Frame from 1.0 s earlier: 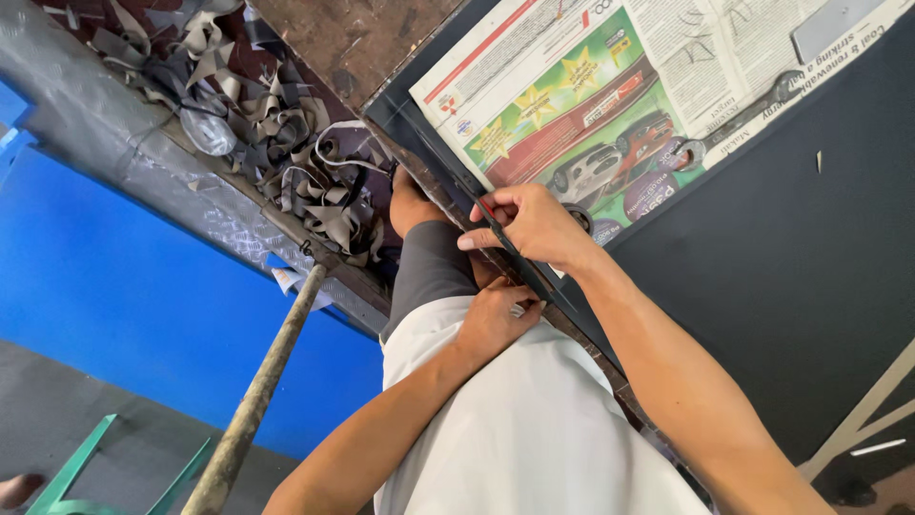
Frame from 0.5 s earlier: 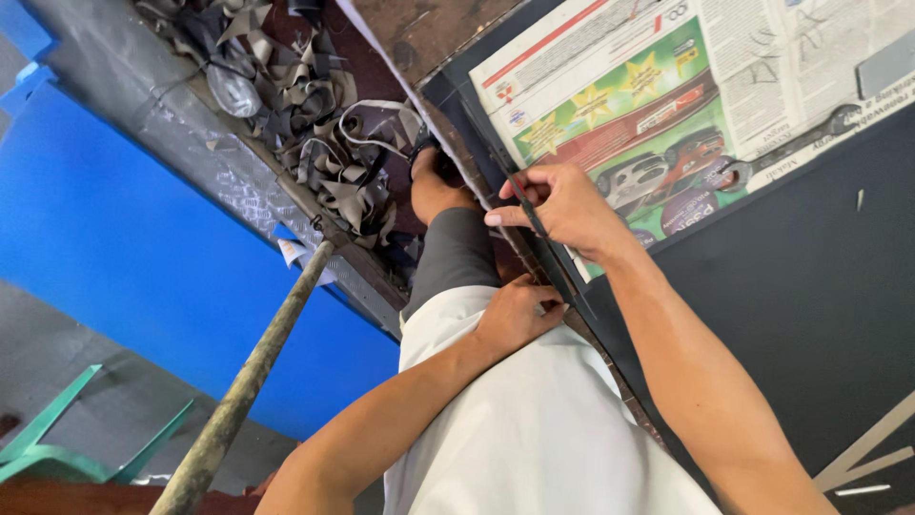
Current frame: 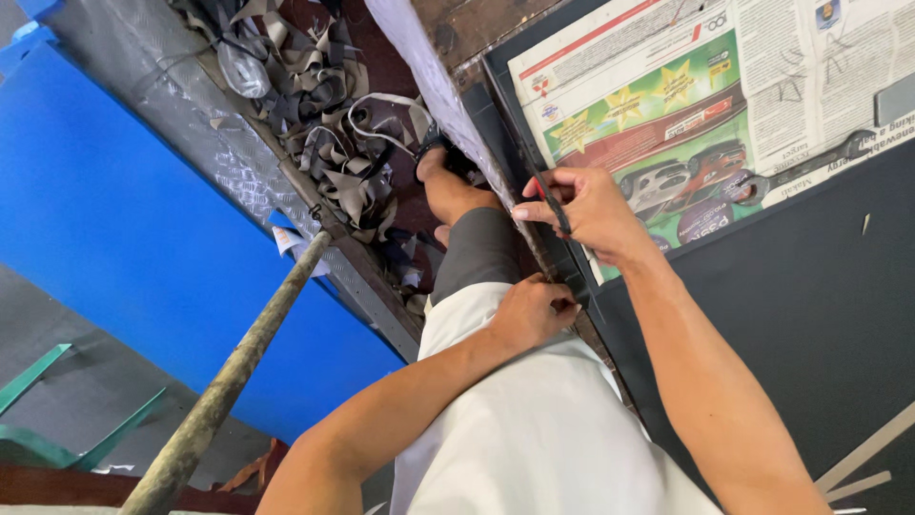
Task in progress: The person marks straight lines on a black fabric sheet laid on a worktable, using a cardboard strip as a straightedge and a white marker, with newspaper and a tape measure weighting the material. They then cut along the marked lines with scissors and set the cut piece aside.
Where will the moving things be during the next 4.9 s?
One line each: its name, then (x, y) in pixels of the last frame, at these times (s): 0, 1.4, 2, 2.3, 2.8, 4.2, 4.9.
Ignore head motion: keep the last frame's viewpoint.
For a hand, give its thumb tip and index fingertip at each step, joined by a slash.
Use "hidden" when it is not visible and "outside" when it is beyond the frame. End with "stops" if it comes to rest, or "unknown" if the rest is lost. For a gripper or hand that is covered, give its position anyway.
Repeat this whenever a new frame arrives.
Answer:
red and black scissors: (552, 203) (733, 366) stops
round metal bearing: (631, 236) (631, 236) (620, 244) (710, 299) (717, 305) stops
open-ended steel wrench: (809, 164) (809, 164) (809, 164) (809, 164) (817, 169) (830, 227) (830, 227)
short flat metal plate: (896, 100) (896, 100) (896, 100) (896, 100) (896, 100) outside outside
left hand: (572, 310)/(573, 302) (518, 139)/(516, 119) outside (662, 0)/outside (654, 28)/(651, 3) (683, 15)/(669, 15) (694, 11)/(682, 14)
right hand: (518, 214)/(527, 201) (667, 310)/(709, 294) (584, 249)/(629, 229) (680, 287)/(727, 297) (779, 171)/(794, 185) outside outside

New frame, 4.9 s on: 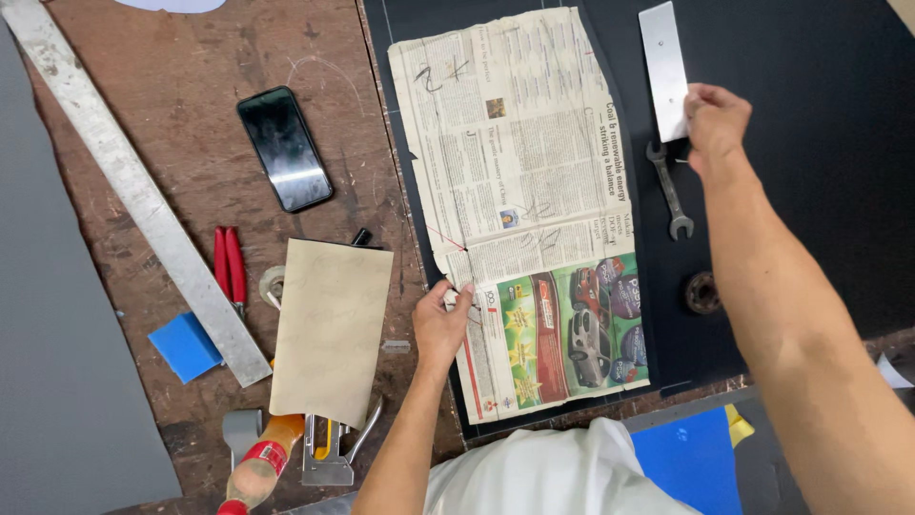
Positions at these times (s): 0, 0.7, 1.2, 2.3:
newspaper pattern sheet with green car advert: (520, 217) (492, 249) (746, 204) outside
left hand: (470, 287)/(467, 283) (490, 328)/(485, 305) (443, 331)/(409, 305) outside
right hand: (682, 86)/(681, 78) (536, 262)/(532, 242) outside outside

